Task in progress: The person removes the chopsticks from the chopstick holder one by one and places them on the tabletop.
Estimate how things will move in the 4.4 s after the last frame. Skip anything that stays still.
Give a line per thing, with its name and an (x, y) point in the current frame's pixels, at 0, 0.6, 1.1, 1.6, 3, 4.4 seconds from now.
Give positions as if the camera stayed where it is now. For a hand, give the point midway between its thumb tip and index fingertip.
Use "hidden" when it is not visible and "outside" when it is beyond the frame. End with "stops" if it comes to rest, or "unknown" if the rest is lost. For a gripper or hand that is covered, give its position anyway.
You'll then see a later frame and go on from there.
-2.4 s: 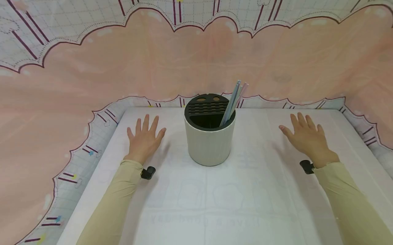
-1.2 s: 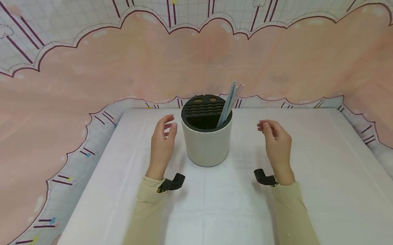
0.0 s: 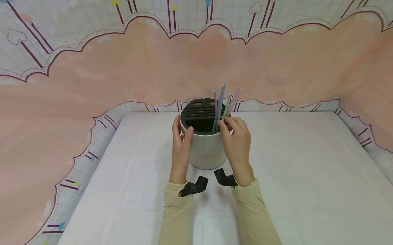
pale green chopstick: (227, 109) (250, 103) (296, 119) (281, 122) (245, 154) (242, 162)
right hand: (217, 120) (237, 103) (282, 114) (275, 116) (241, 150) (242, 138)

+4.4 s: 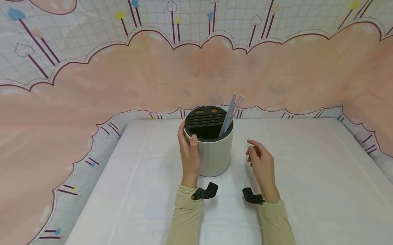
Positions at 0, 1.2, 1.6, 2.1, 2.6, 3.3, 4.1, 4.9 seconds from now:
purple chopstick: hidden hidden (224, 111) (252, 97) (291, 151) (267, 147) (240, 157) (238, 162)
right hand: (245, 144) (225, 125) (222, 124) (241, 114) (297, 137) (274, 135) (241, 146) (238, 151)

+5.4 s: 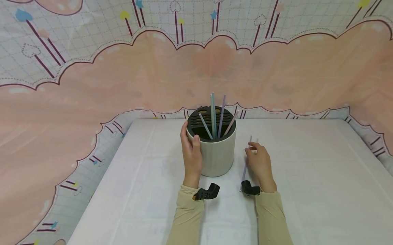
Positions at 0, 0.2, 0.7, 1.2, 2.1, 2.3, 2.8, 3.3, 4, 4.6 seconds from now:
pink chopstick: (231, 125) (231, 125) (231, 125) (231, 125) (231, 127) (231, 129) (257, 130) (295, 129) (267, 144) (260, 161)
right hand: (244, 145) (245, 138) (238, 132) (225, 132) (221, 134) (223, 134) (242, 130) (286, 127) (264, 132) (256, 147)

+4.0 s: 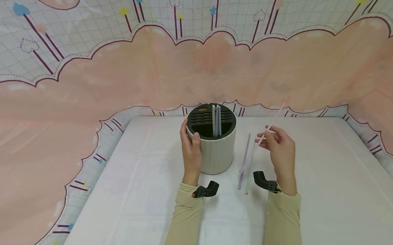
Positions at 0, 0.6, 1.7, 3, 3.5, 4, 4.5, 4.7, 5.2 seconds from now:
pink chopstick: (263, 137) (256, 154) (246, 153) stops
light blue chopstick: hidden hidden hidden (213, 123) (229, 124) (266, 120) (297, 122) (298, 126) (254, 151)
right hand: (262, 129) (254, 144) (253, 139) (209, 134) (218, 129) (254, 120) (288, 121) (289, 123) (254, 137)

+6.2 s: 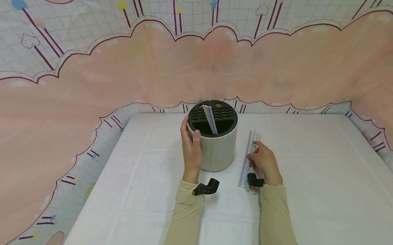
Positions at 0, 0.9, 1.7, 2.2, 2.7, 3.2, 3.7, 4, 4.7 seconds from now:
light blue chopstick: (214, 120) (214, 120) (214, 120) (226, 121) (254, 120) (298, 118) (271, 131) (267, 140) (261, 159)
right hand: (247, 148) (244, 126) (210, 131) (218, 127) (243, 121) (285, 117) (272, 122) (264, 134) (260, 149)

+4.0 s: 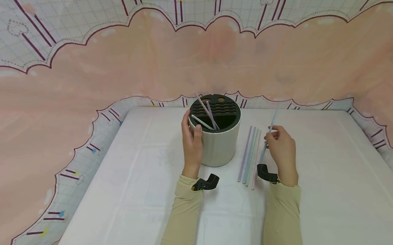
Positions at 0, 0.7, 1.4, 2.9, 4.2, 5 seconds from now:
light blue chopstick: (269, 136) (262, 155) stops
purple chopstick: (211, 116) (211, 116) (211, 116) (211, 116) (264, 117) (298, 117)
right hand: (265, 129) (260, 144) (256, 124) (210, 127) (250, 118) (287, 116)

